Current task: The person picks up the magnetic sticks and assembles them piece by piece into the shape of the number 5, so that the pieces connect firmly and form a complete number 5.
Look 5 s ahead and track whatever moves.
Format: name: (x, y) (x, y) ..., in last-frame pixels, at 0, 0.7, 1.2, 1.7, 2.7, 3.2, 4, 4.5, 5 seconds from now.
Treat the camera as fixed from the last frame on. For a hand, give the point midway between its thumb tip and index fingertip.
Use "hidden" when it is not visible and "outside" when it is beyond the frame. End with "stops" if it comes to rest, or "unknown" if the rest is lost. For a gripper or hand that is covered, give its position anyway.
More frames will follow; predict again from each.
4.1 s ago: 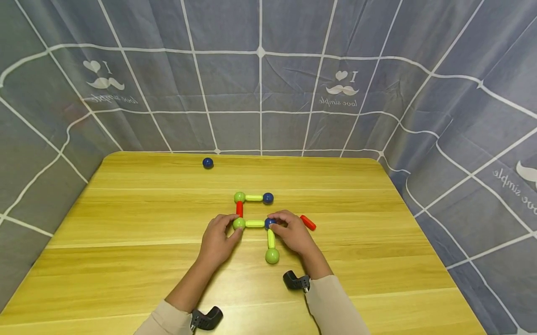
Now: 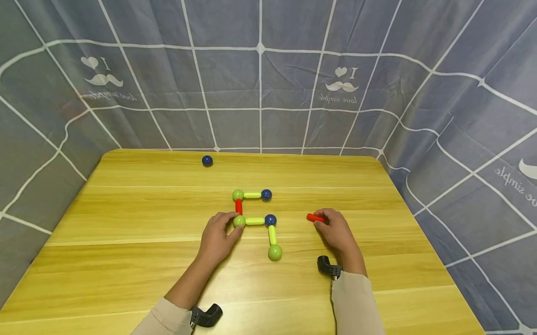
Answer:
red magnetic stick: (315, 219) (297, 220) (284, 226) (266, 241) (256, 249) (256, 249) (255, 251) (256, 254) (256, 255)
right hand: (312, 219) (294, 223) (279, 229) (263, 245) (257, 252) (262, 252) (264, 256) stops

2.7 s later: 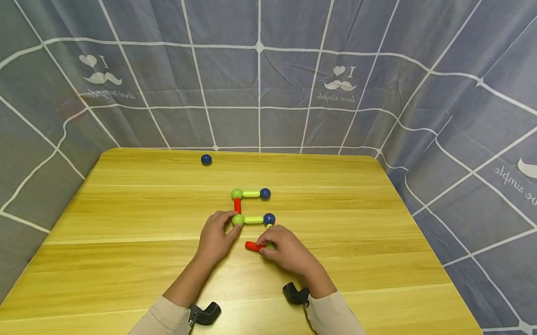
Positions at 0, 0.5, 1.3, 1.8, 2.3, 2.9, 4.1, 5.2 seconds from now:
left hand: (236, 220) (236, 220) (236, 220) (236, 220) (236, 220) (236, 220) (198, 177) (204, 159)
right hand: (256, 250) (261, 250) (263, 254) stops

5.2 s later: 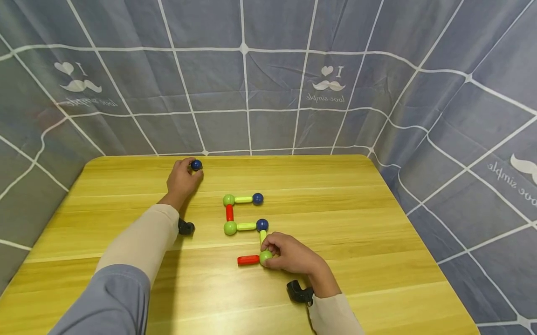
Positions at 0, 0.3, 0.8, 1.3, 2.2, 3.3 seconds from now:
dark blue magnetic ball: (196, 165) (197, 167) (192, 172) (188, 180) (202, 212) hidden
left hand: (193, 165) (193, 166) (190, 170) (186, 179) (203, 212) unknown

